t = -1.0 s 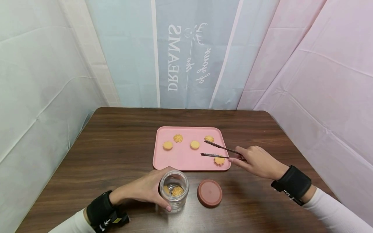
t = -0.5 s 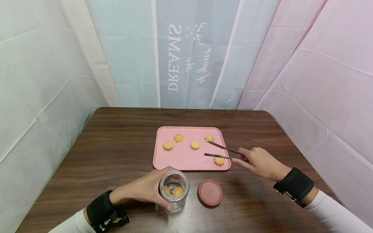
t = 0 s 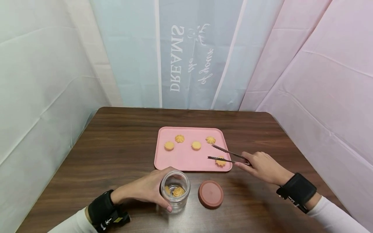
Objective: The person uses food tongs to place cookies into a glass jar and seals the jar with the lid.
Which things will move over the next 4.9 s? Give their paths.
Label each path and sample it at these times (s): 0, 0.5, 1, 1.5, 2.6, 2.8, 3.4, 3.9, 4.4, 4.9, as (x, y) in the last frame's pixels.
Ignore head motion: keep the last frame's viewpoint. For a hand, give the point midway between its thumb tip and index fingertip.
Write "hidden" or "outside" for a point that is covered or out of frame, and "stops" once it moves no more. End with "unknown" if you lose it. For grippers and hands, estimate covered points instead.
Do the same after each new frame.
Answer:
metal food tongs: (231, 157) (235, 159) (238, 162) (239, 163) (239, 165) (238, 165) (240, 163) (240, 158) (239, 156) (236, 155)
flower-shaped cookie: (221, 162) (221, 162) (221, 162) (221, 162) (221, 160) (220, 160) (222, 156) (221, 152) (220, 150) (217, 150)
right hand: (246, 167) (249, 169) (251, 172) (253, 174) (251, 175) (251, 175) (253, 172) (253, 168) (253, 166) (251, 165)

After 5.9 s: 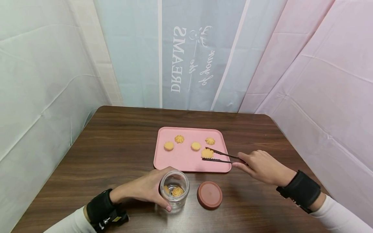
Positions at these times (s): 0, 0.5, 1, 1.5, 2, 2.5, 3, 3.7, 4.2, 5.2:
metal food tongs: (228, 159) (221, 164) (215, 169) (208, 178) (208, 178) (207, 174) (208, 165) (212, 153) (216, 148) (221, 146)
flower-shaped cookie: (207, 153) (198, 160) (190, 168) (179, 177) (179, 178) (171, 185) stops
right hand: (244, 168) (237, 172) (232, 178) (224, 184) (222, 184) (221, 181) (221, 172) (226, 161) (231, 156) (233, 155)

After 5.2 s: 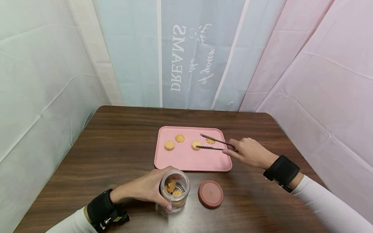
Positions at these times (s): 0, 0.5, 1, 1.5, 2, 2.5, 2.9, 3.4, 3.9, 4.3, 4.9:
metal food tongs: (221, 146) (221, 146) (219, 146) (218, 147) (216, 148) (214, 148) stops
right hand: (234, 154) (233, 154) (230, 154) (228, 154) (225, 154) (224, 155) stops

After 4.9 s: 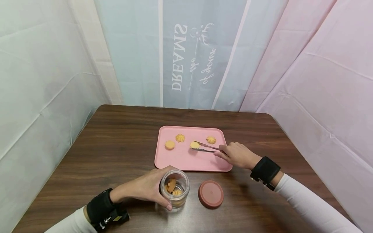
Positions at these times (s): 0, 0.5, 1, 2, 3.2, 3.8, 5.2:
metal food tongs: (213, 150) (213, 149) (213, 149) (211, 153) (208, 159) (207, 164) (207, 170)
round cookie: (195, 145) (194, 145) (194, 144) (190, 148) (184, 155) (182, 162) (174, 189)
right hand: (223, 157) (223, 157) (224, 156) (223, 160) (224, 165) (224, 172) (223, 178)

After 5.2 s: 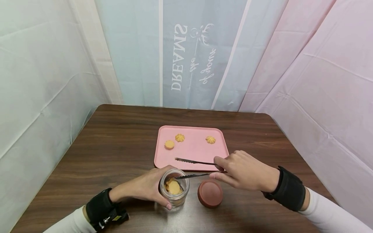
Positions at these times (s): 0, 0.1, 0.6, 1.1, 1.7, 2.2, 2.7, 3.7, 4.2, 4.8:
metal food tongs: (206, 169) (206, 168) (206, 160) (205, 147) (205, 140) (204, 139) (204, 139) (198, 142) (195, 141) (193, 144)
right hand: (222, 177) (222, 176) (222, 167) (217, 155) (218, 148) (215, 146) (213, 147) (207, 149) (205, 148) (202, 150)

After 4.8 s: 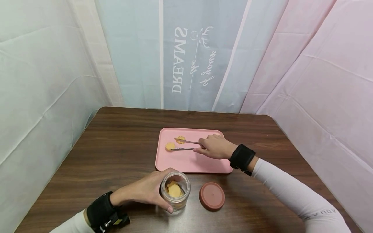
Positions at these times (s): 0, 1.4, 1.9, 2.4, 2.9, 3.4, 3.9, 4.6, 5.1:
metal food tongs: (193, 146) (189, 148) (188, 148) (190, 148) (196, 147) (200, 145) (202, 146) stops
round cookie: (170, 147) (170, 147) (171, 146) (173, 146) (178, 145) (182, 142) (183, 144) stops
right hand: (202, 152) (197, 154) (197, 153) (200, 154) (205, 153) (211, 151) (214, 153) (215, 152) (217, 153)

